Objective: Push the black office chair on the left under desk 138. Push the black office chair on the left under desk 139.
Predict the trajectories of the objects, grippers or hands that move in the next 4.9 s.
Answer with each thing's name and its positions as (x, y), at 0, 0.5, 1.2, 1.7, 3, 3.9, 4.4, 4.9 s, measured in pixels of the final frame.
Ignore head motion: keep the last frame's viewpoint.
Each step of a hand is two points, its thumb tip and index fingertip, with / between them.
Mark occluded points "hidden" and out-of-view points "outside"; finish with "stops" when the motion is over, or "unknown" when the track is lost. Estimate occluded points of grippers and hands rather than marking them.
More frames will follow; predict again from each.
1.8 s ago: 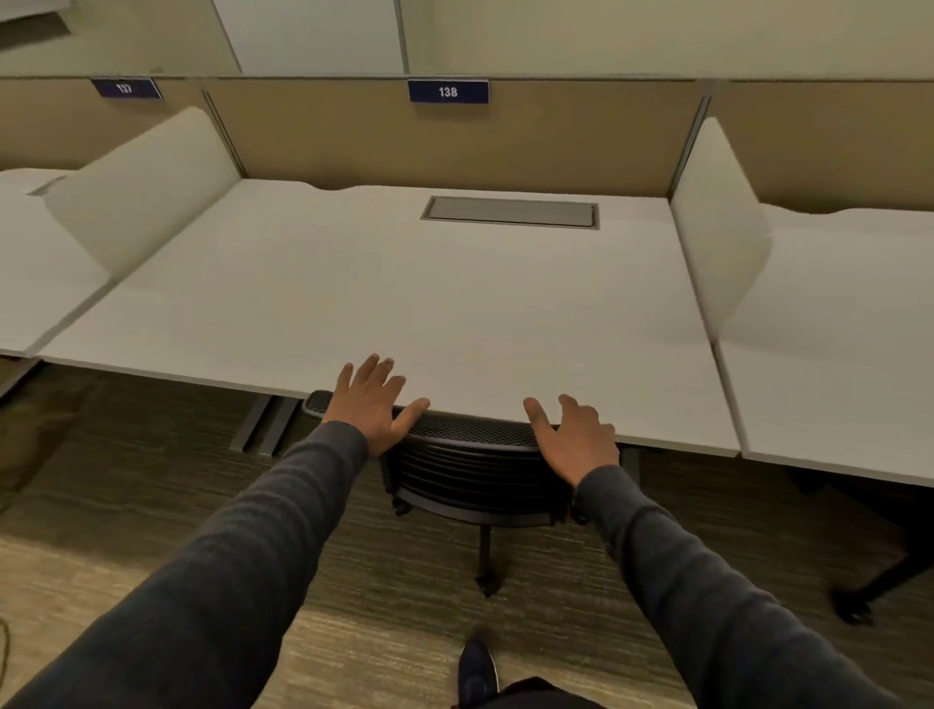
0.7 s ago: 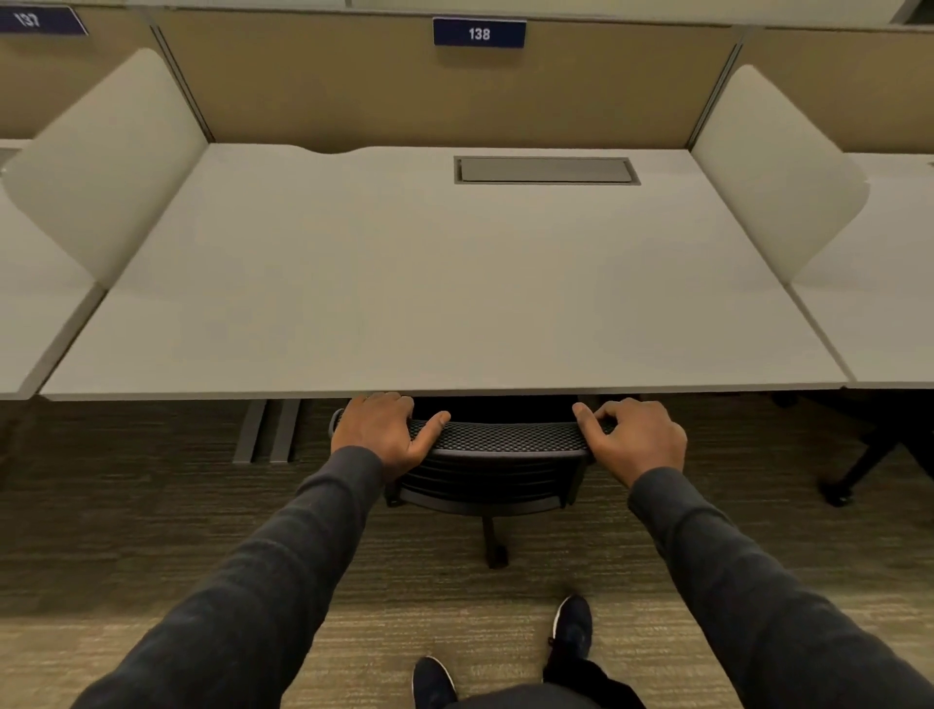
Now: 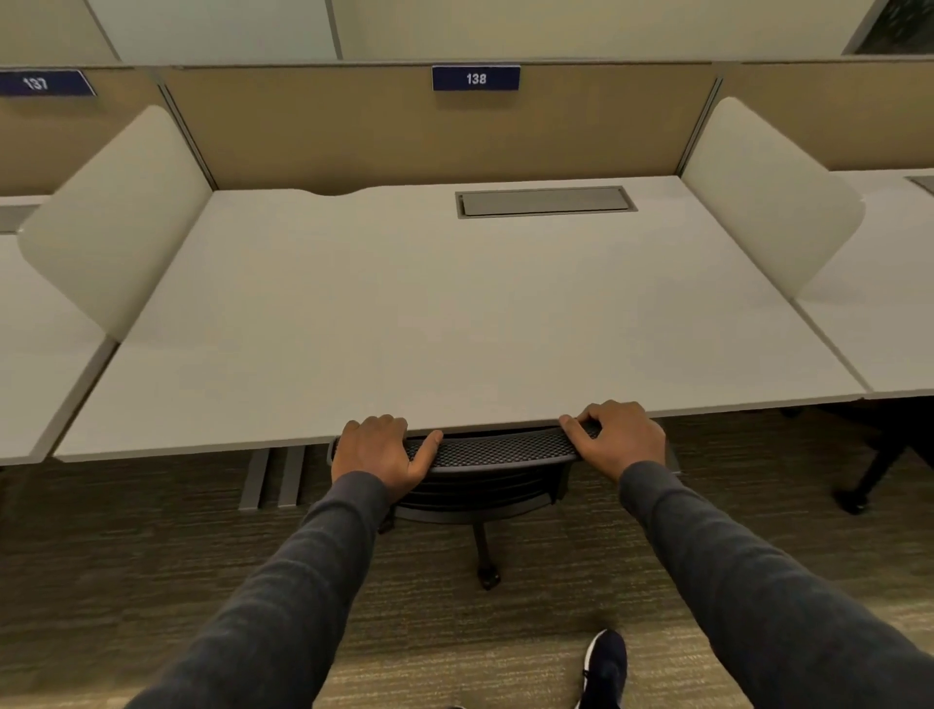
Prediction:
black office chair: (479, 482) (515, 494) (385, 440) stops
black office chair: (902, 436) (902, 436) (902, 436) (902, 436) (902, 436) outside outside outside
left hand: (437, 434)/(397, 453) (495, 455)/(460, 443) outside outside outside outside outside outside
right hand: (561, 417)/(580, 428) (578, 466)/(593, 417) outside outside outside outside outside outside

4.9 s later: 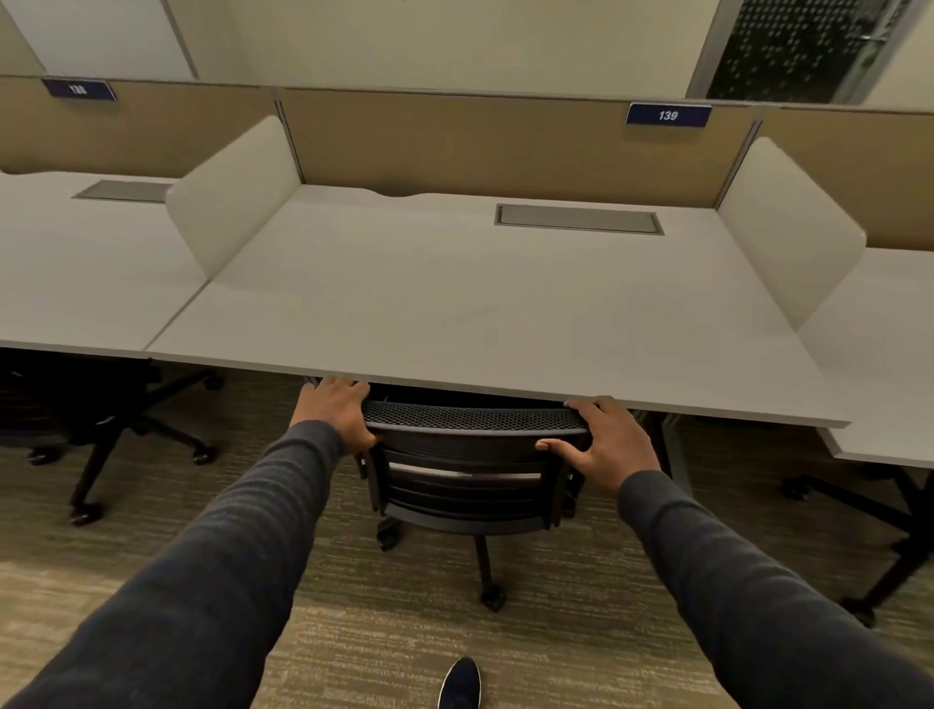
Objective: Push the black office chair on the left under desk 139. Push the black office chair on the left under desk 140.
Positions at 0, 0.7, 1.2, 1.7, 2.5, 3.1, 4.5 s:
black office chair: (467, 471) (456, 450) (459, 448) (408, 435) stops
black office chair: (905, 526) (905, 526) (905, 526) (905, 526) (905, 526) (905, 526) outside
left hand: (379, 434)/(367, 396) (359, 388)/(349, 364) (387, 405)/(380, 370) (668, 479)/(644, 406) outside outside outside
right hand: (542, 442)/(567, 404) (513, 403)/(534, 372) (530, 404)/(561, 365) (789, 548)/(809, 490) outside outside outside

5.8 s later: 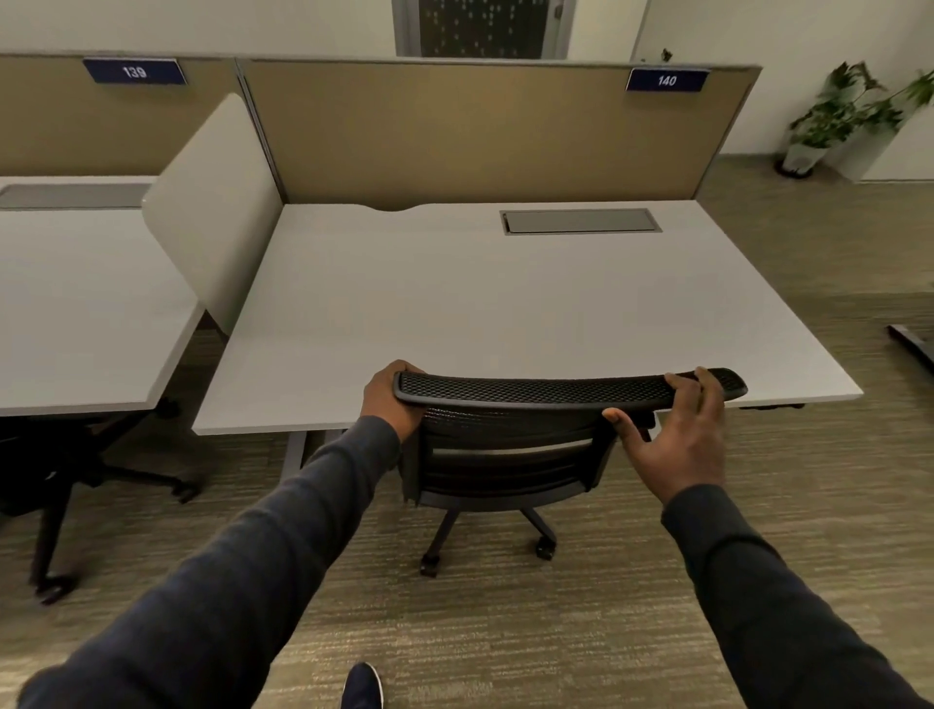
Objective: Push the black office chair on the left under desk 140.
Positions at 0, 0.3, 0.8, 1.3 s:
black office chair: (508, 446) (525, 445) (548, 443) (521, 440)
left hand: (425, 386)/(425, 383) (452, 386)/(452, 382) (480, 393)/(480, 387) (438, 397)/(441, 386)
right hand: (614, 405)/(670, 384) (641, 407)/(697, 380) (670, 404)/(722, 378) (630, 402)/(681, 377)

